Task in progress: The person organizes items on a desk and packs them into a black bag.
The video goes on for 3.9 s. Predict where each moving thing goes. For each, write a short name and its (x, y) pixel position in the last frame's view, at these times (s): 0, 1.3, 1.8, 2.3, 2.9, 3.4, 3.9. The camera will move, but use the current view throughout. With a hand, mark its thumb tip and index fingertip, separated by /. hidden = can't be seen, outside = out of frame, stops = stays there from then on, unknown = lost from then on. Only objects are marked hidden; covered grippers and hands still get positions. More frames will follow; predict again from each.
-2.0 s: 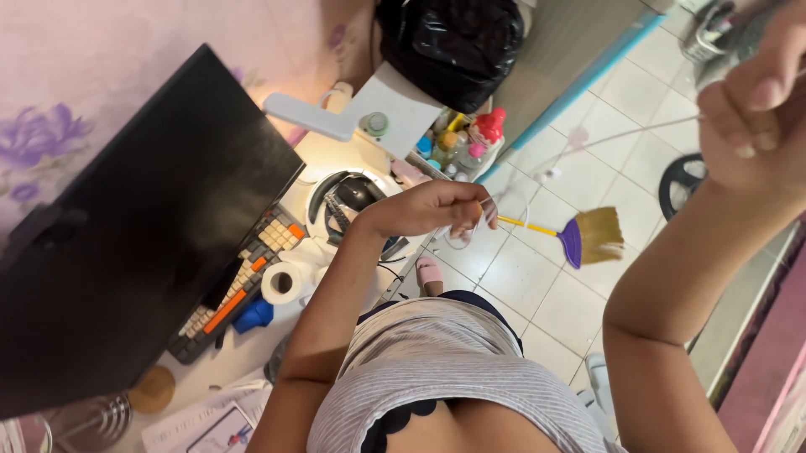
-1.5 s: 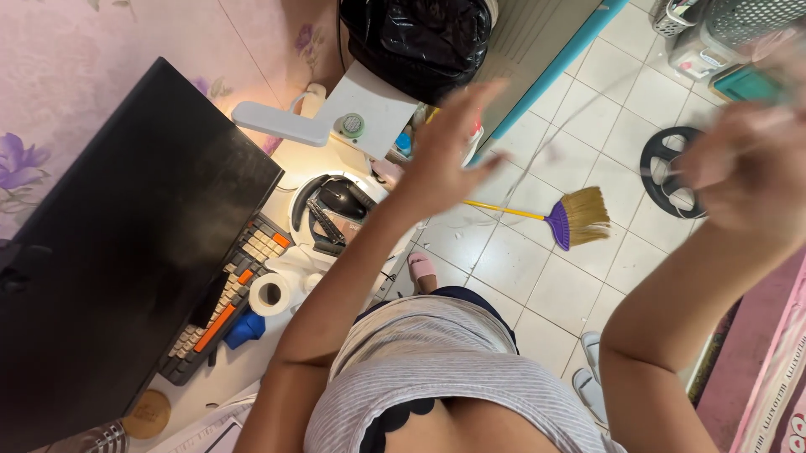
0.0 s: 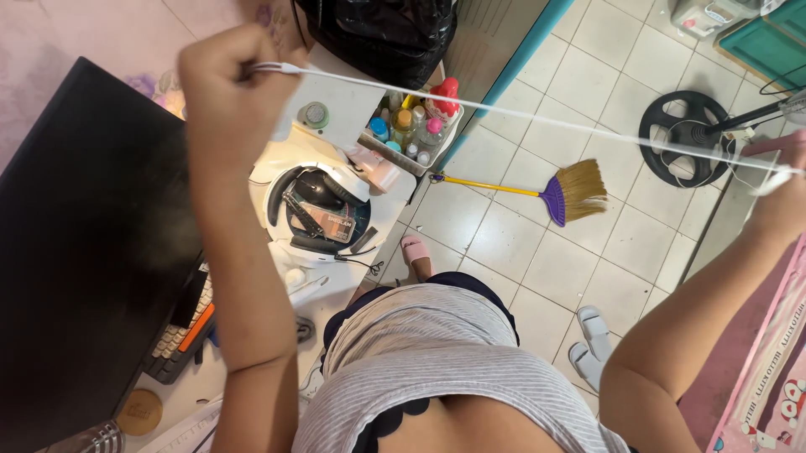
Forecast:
white cable: (516, 113) (460, 183) (474, 197) (493, 205) (500, 186) (495, 209) (493, 203)
left hand: (280, 44)/(248, 88) (432, 237)/(437, 225) (447, 208)/(455, 194) (509, 208)/(501, 167) (480, 184)/(477, 190) (487, 192)/(482, 193) (479, 182)/(468, 193)

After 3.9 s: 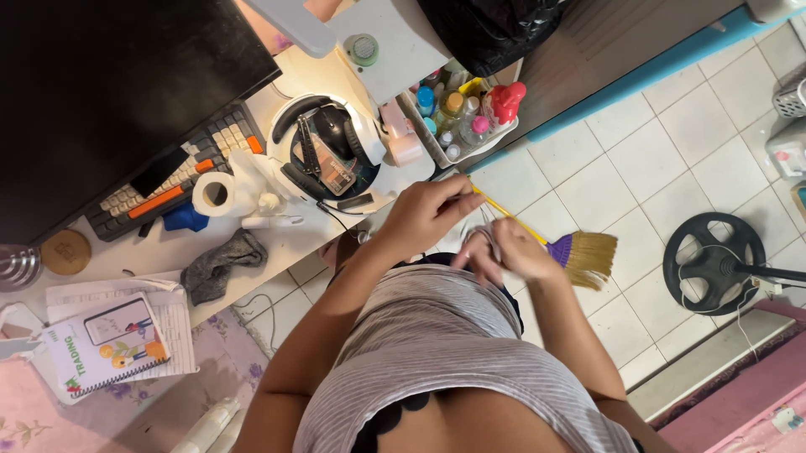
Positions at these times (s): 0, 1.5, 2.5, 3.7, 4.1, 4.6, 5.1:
white cable: (485, 235) (449, 218) (207, 289) (84, 243) stops
left hand: (481, 206)/(465, 212) (425, 223)/(421, 213) (164, 309)/(179, 307) (49, 241)/(43, 243) (39, 270)/(25, 263) (129, 293)/(117, 281) (197, 231)/(181, 211)
right hand: (501, 207)/(468, 233) (452, 221)/(451, 246) (189, 269)/(205, 284) (281, 271)/(285, 256) (274, 264)/(278, 250) (271, 271)/(273, 256) (283, 279)/(289, 261)

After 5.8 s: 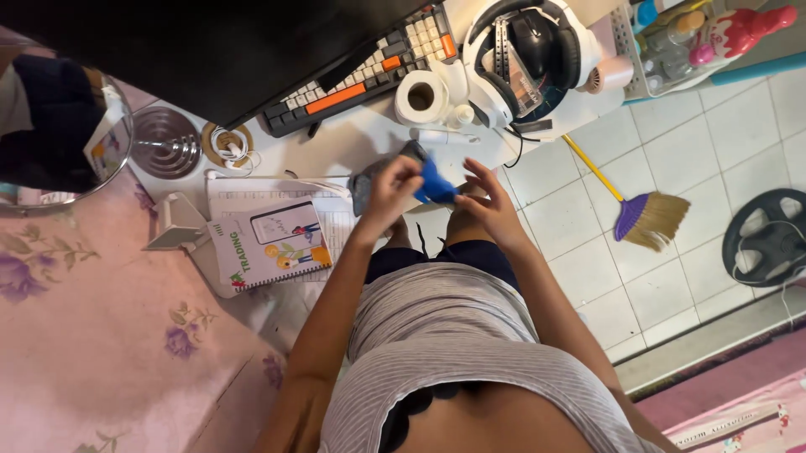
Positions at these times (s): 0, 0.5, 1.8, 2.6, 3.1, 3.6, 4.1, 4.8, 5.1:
blue cloth: (435, 184) (495, 187) (595, 166) (661, 138) (692, 138) (657, 150) (635, 167) (564, 110) (575, 107)
black cloth: (343, 67) (343, 67) (562, 176) (648, 147) (672, 164) (651, 170) (629, 187) (556, 134) (562, 130)
small dark gray stick: (535, 126) (535, 126) (535, 126) (535, 126) (586, 125) (631, 125) (618, 146) hidden hidden
left hand: (419, 178)/(417, 173) (354, 102)/(357, 85) (566, 138)/(574, 135) (658, 165)/(657, 120) (558, 123)/(565, 112) (653, 128)/(653, 116) (638, 130)/(630, 123) (580, 165)/(586, 158) (618, 124)/(636, 98)
right hand: (460, 200)/(466, 165) (512, 195)/(507, 165) (615, 175)/(610, 174) (661, 164)/(657, 139) (689, 128)/(684, 147) (659, 148)/(657, 136) (642, 162)/(637, 161) (575, 102)/(579, 101) (581, 102)/(579, 104)

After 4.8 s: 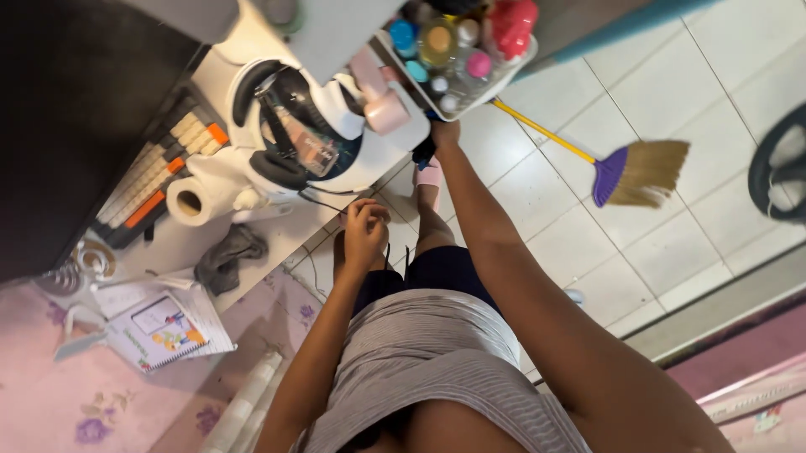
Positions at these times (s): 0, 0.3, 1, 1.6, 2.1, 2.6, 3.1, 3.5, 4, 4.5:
blue cloth: (429, 120) (434, 116) (470, 210) (421, 196) (447, 209) (463, 185) (473, 158) (435, 185) (437, 182) (439, 162)
black cloth: (424, 150) (422, 147) (472, 227) (430, 213) (458, 229) (480, 205) (449, 195) (418, 243) (439, 215) (450, 180)
pink handheld fan: (379, 97) (379, 97) (367, 118) (351, 169) (341, 170) stops
black folding butterfly comb: (276, 123) (276, 123) (276, 123) (276, 123) (266, 103) (250, 130) (334, 158) (394, 172) (415, 186) (399, 181)
left hand: (381, 221)/(384, 212) (380, 185)/(383, 156) (374, 163)/(381, 151) (343, 204)/(339, 194) (289, 125)/(275, 131) (272, 157)/(275, 156) (360, 194)/(356, 183) (422, 195)/(418, 182) (429, 202)/(426, 189) (414, 200)/(411, 181)
right hand: (429, 113)/(437, 108) (430, 114)/(433, 115) (490, 188)/(472, 195) (430, 155)/(427, 166) (463, 174)/(459, 180) (485, 168)/(477, 166) (468, 165)/(464, 156) (426, 204)/(418, 182) (455, 175)/(452, 168) (458, 164)/(452, 148)

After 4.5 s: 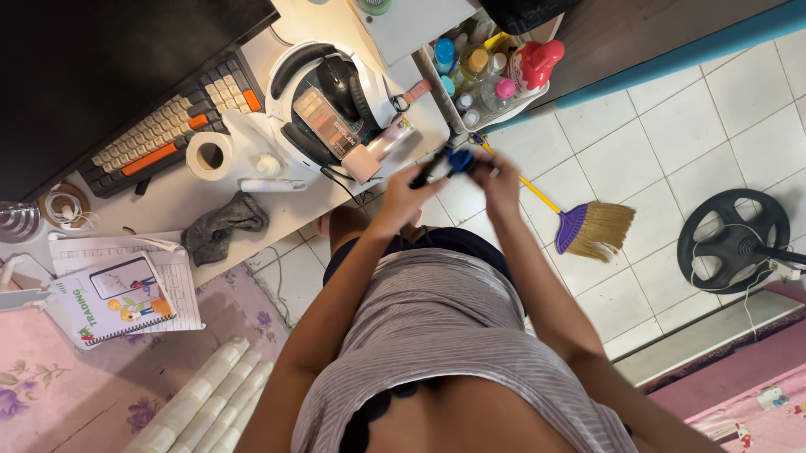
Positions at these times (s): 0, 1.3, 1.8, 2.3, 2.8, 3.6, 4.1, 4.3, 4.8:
blue cloth: (461, 161) (472, 108) hidden hidden hidden hidden hidden hidden hidden
black cloth: (479, 170) (481, 115) (477, 115) (475, 117) (465, 114) (465, 114) hidden hidden hidden
black folding butterfly comb: (429, 167) (350, 179) (353, 186) (353, 188) (337, 199) (349, 193) (325, 219) (321, 220) (305, 232)
left hand: (442, 184)/(439, 169) (367, 193)/(367, 180) (370, 198)/(371, 186) (369, 198)/(371, 189) (353, 207)/(355, 200) (365, 202)/(367, 202) (348, 211)/(344, 234) (345, 214)/(344, 236) (330, 222)/(332, 244)
right hand: (477, 165)/(475, 151) (484, 128)/(494, 112) (479, 119)/(482, 121) (481, 134)/(473, 122) (484, 117)/(502, 98) (473, 121)/(493, 98) (432, 131)/(427, 116) (416, 97)/(408, 87) (413, 93)/(421, 89)

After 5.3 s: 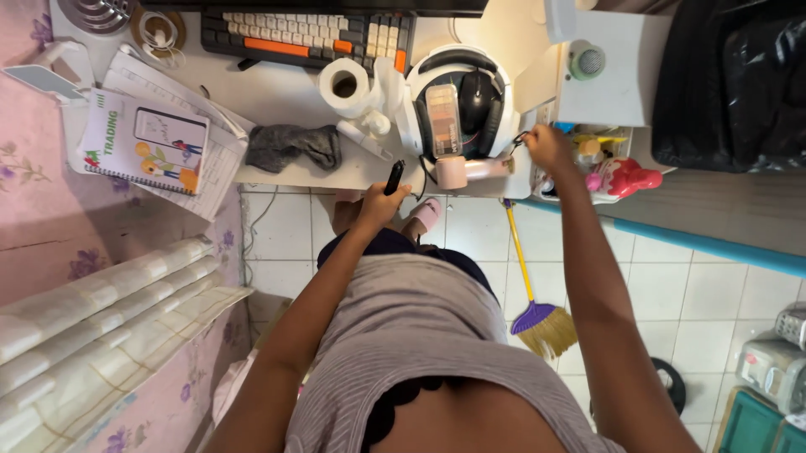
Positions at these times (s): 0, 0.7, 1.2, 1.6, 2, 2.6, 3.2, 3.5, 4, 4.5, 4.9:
black folding butterfly comb: (394, 177) (329, 161) (308, 180) (371, 180) (358, 183) (330, 170) (322, 144) stops
gray sock: (293, 147) (293, 147) (293, 147) (306, 137) (308, 138) (261, 79) (254, 82) stops
toilet paper roll: (345, 84) (345, 84) (345, 84) (345, 84) (345, 84) (345, 84) (345, 84) (345, 84) (331, 88) (298, 87) (305, 92)
left hand: (408, 186)/(401, 200) (328, 176)/(320, 164) (307, 184)/(310, 167) (283, 156)/(278, 117) (282, 147)/(276, 117) (254, 119)/(249, 95) (235, 139)/(233, 124) (247, 136)/(247, 121) (323, 109)/(327, 95) (304, 109)/(311, 93) (389, 131)/(406, 112)
right hand: (520, 133)/(531, 137) (340, 184)/(353, 147) (322, 191)/(323, 190) (384, 203)/(380, 207) (372, 204)/(367, 207) (347, 189)/(345, 190) (345, 174)/(352, 148) (354, 174)/(359, 155) (381, 189)/(391, 173) (438, 218)/(451, 208) (599, 222)/(647, 219)

